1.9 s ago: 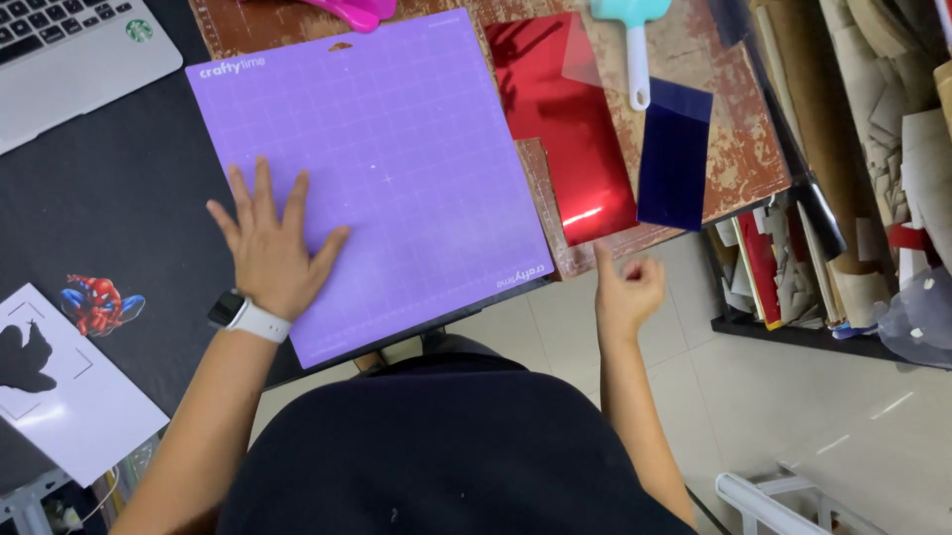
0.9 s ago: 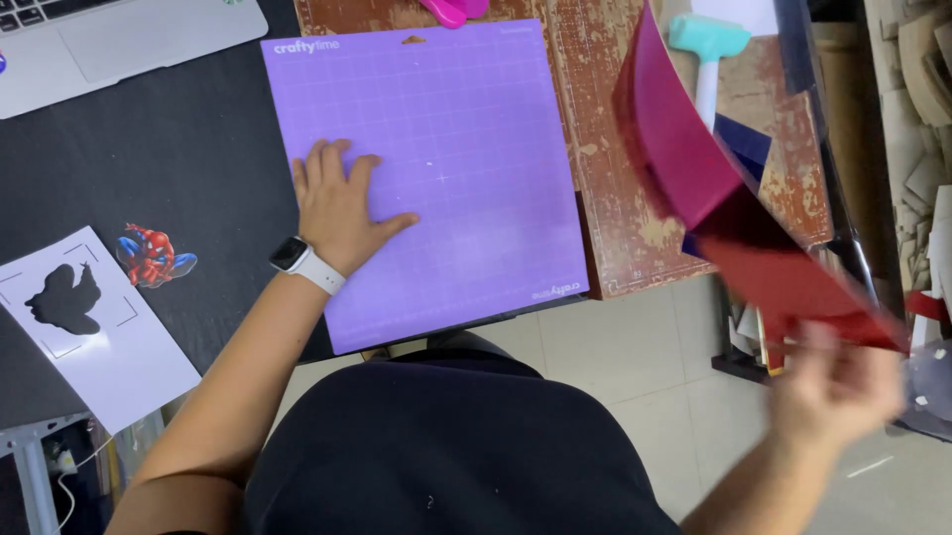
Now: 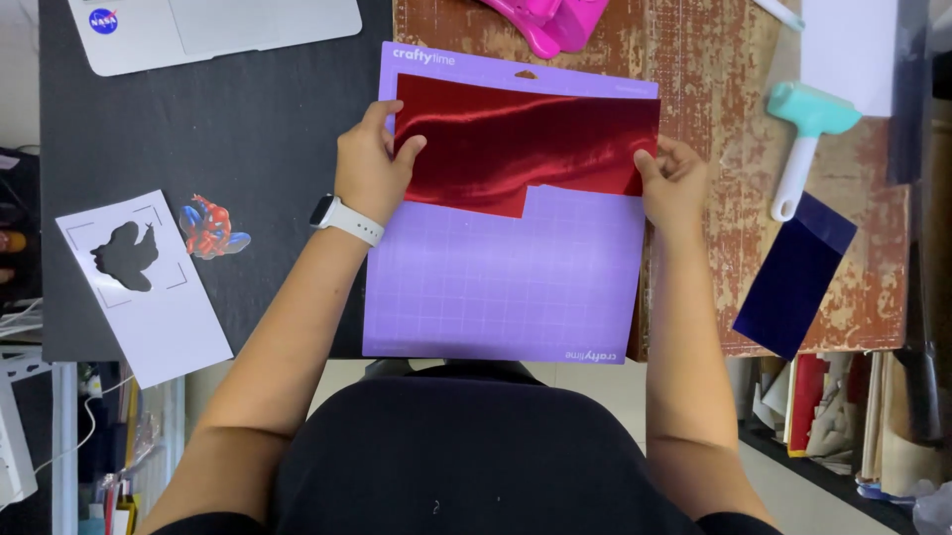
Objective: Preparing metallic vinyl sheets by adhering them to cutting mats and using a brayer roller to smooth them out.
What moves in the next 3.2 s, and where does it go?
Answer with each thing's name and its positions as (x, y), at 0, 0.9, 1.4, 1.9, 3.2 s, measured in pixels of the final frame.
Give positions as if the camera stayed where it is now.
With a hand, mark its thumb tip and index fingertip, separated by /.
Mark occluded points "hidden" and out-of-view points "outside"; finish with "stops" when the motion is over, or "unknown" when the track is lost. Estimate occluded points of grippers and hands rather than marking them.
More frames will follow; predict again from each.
light purple Craftytime cutting mat: (510, 215) (510, 215) (510, 215) (504, 223) (609, 216)
red metallic vinyl sheet: (524, 144) (512, 137) (503, 139) (498, 135) (660, 167)
teal and white brayer roller: (805, 134) (805, 134) (805, 134) (802, 135) (873, 278)
left hand: (418, 138)/(403, 105) (410, 132)/(398, 100) (409, 132)/(389, 104) (409, 172)/(373, 145) (610, 115)/(659, 52)
right hand: (640, 151)/(652, 136) (631, 149)/(648, 129) (625, 150)/(641, 128) (767, 197)/(770, 204) (830, 276)/(820, 287)

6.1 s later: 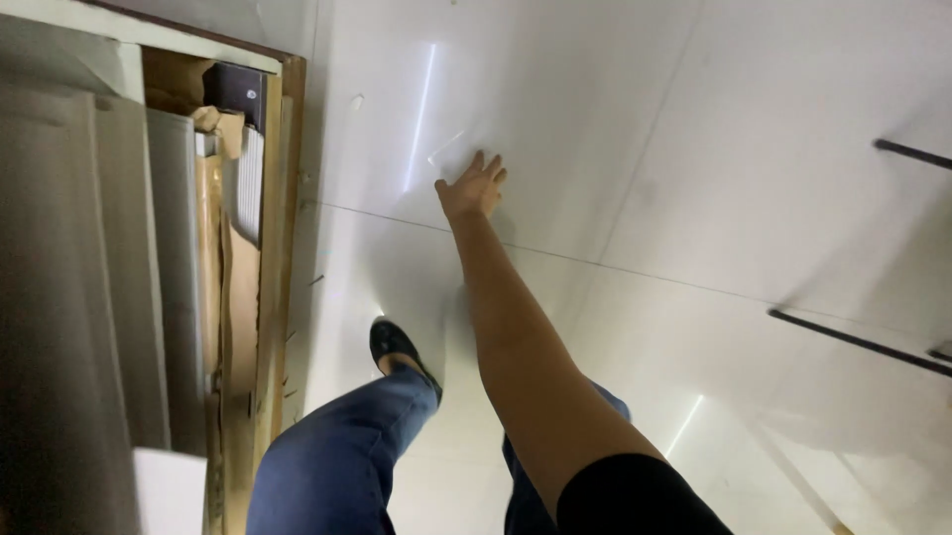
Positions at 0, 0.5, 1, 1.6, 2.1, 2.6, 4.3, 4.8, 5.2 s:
clear plastic sheet: (458, 152) (488, 129) (610, 242) hidden hidden hidden hidden hidden hidden
right hand: (442, 184)/(482, 156) (466, 163)/(504, 129) (633, 246)/(625, 233) unknown

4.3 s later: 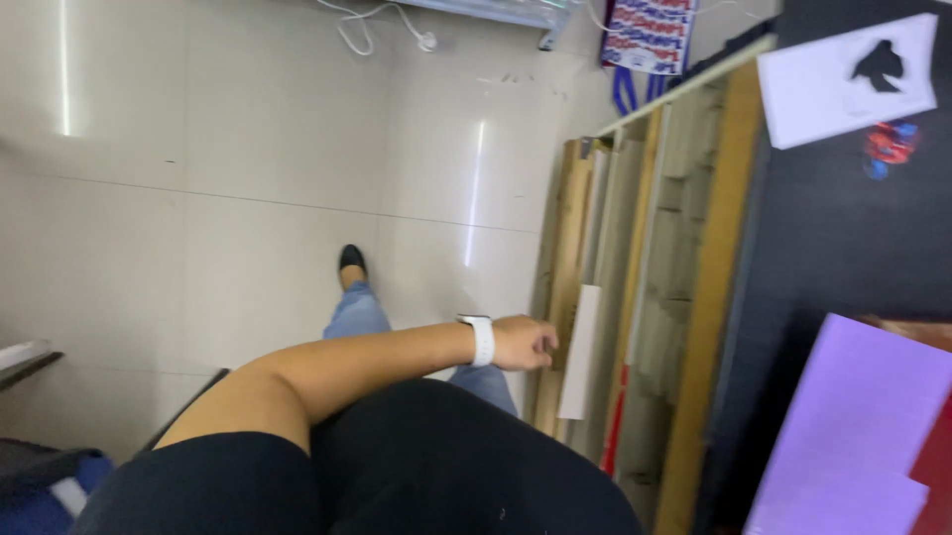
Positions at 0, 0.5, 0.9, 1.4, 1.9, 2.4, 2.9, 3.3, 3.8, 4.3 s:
left hand: (549, 364)/(553, 350) (315, 135)/(319, 129) outside outside outside outside outside outside outside outside

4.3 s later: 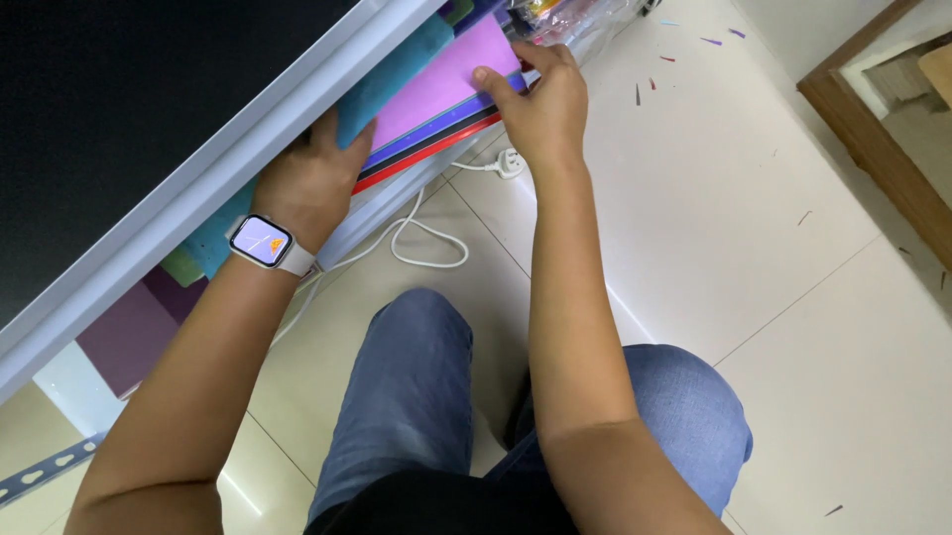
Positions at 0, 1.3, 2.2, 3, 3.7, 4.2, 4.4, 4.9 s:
teal sheet: (384, 82) hidden hidden hidden hidden hidden hidden (372, 114)
dark purple StrongGrip mat: (479, 12) hidden hidden hidden hidden (411, 46) (401, 48) (401, 51)
green cutting mat: (458, 10) hidden hidden hidden hidden hidden hidden (438, 58)
pink cutting mat: (439, 82) (391, 97) (391, 97) (391, 97) (391, 97) (398, 103) (399, 102) (407, 113)
left hand: (331, 155)/(375, 113) (367, 174)/(312, 155) (370, 176)/(315, 160) (334, 141)/(312, 147) (281, 193)/(331, 150) (311, 176)/(332, 156) (361, 177)/(303, 147) (332, 175)/(365, 152)
right hand: (474, 74)/(515, 48) (501, 96)/(494, 74) (482, 48)/(472, 54) (359, 129)/(398, 61) (411, 101)/(461, 47) (461, 85)/(485, 64) (479, 89)/(486, 62) (499, 47)/(482, 38)

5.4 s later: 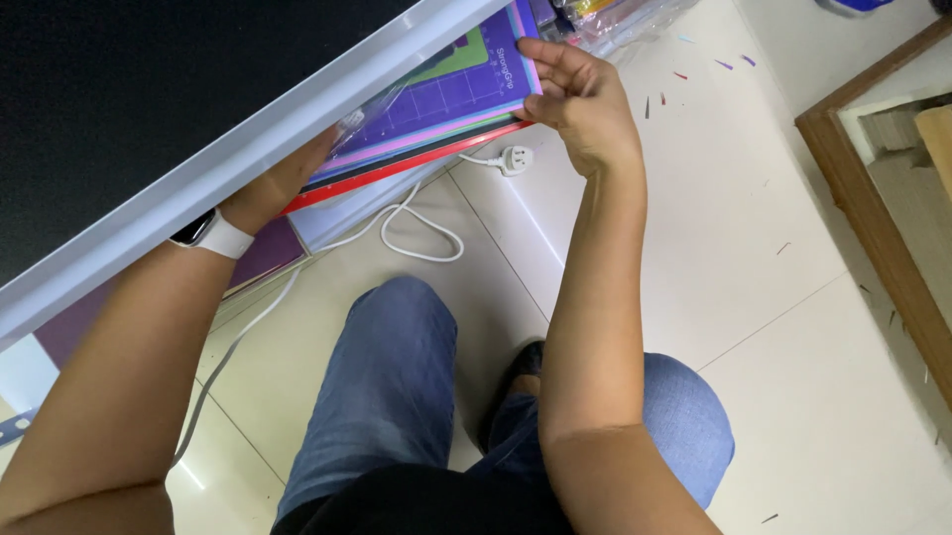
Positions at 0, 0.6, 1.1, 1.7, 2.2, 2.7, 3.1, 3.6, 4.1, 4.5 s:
dark purple StrongGrip mat: (439, 92) (443, 88) (421, 92) (381, 112) (403, 127) (403, 127) (403, 127) (403, 127) (392, 138) (439, 69)
left hand: (273, 133)/(347, 138) (370, 157)/(352, 92) (348, 154)/(353, 151) (377, 158)/(340, 92) (362, 138)/(329, 106) (351, 132)/(315, 131) (373, 160)/(331, 90) (372, 163)/(339, 92) (369, 158)/(332, 91) (306, 127)/(318, 134)
right hand: (528, 105)/(520, 47) (513, 82)/(527, 33) (490, 96)/(508, 11) (412, 80)/(486, 49) (343, 137)/(373, 72) (441, 97)/(471, 53) (535, 105)/(517, 82) (543, 113)/(512, 88) (538, 110)/(511, 79) (563, 124)/(533, 83)

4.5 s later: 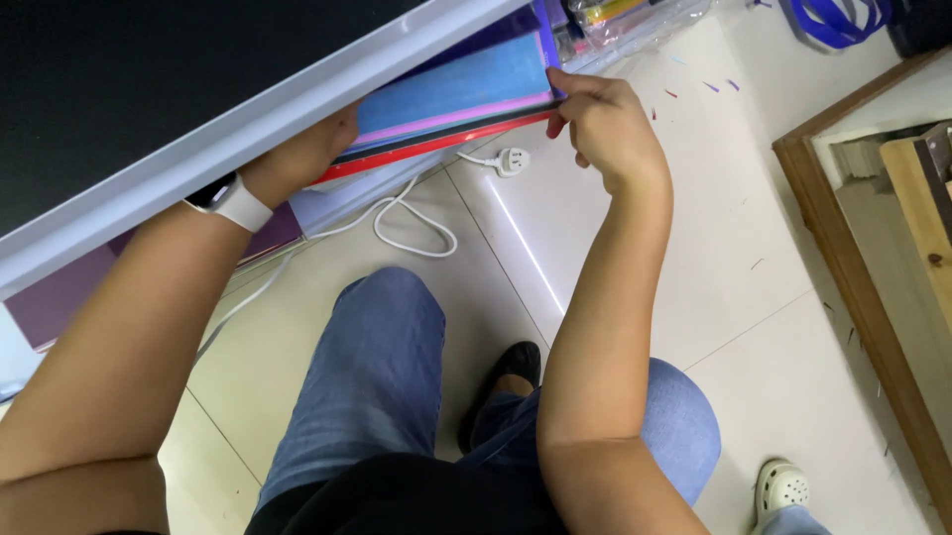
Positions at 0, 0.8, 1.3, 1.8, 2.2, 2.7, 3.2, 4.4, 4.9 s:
red-bordered Siser grid mat: (439, 143) (439, 143) (439, 143) (464, 124) (454, 111) (463, 106) (465, 103) hidden (612, 353)
teal sheet: hidden hidden hidden (408, 65) (420, 62) (424, 65) (433, 66) (426, 113) (486, 53)
dark purple StrongGrip mat: (476, 39) hidden hidden (491, 26) (521, 20) (532, 19) (533, 18) hidden outside
light blue cutting mat: (454, 86) (454, 69) (454, 66) (476, 74) (498, 47) hidden hidden hidden hidden
pink cutting mat: (454, 117) (454, 117) (454, 117) (474, 99) (492, 54) hidden hidden hidden hidden
left hand: (316, 101)/(327, 110) (377, 137)/(380, 68) (374, 132)/(365, 86) (371, 138)/(384, 87) (346, 133)/(354, 126) (400, 167)/(369, 104) (350, 126)/(416, 95) (396, 154)/(372, 67) (413, 129)/(391, 50)
right hand: (574, 112)/(545, 73) (538, 69)/(536, 54) (519, 67)/(532, 52) (556, 95)/(565, 76) (528, 107)/(534, 71) (551, 103)/(546, 110) (459, 86)/(450, 88) unknown

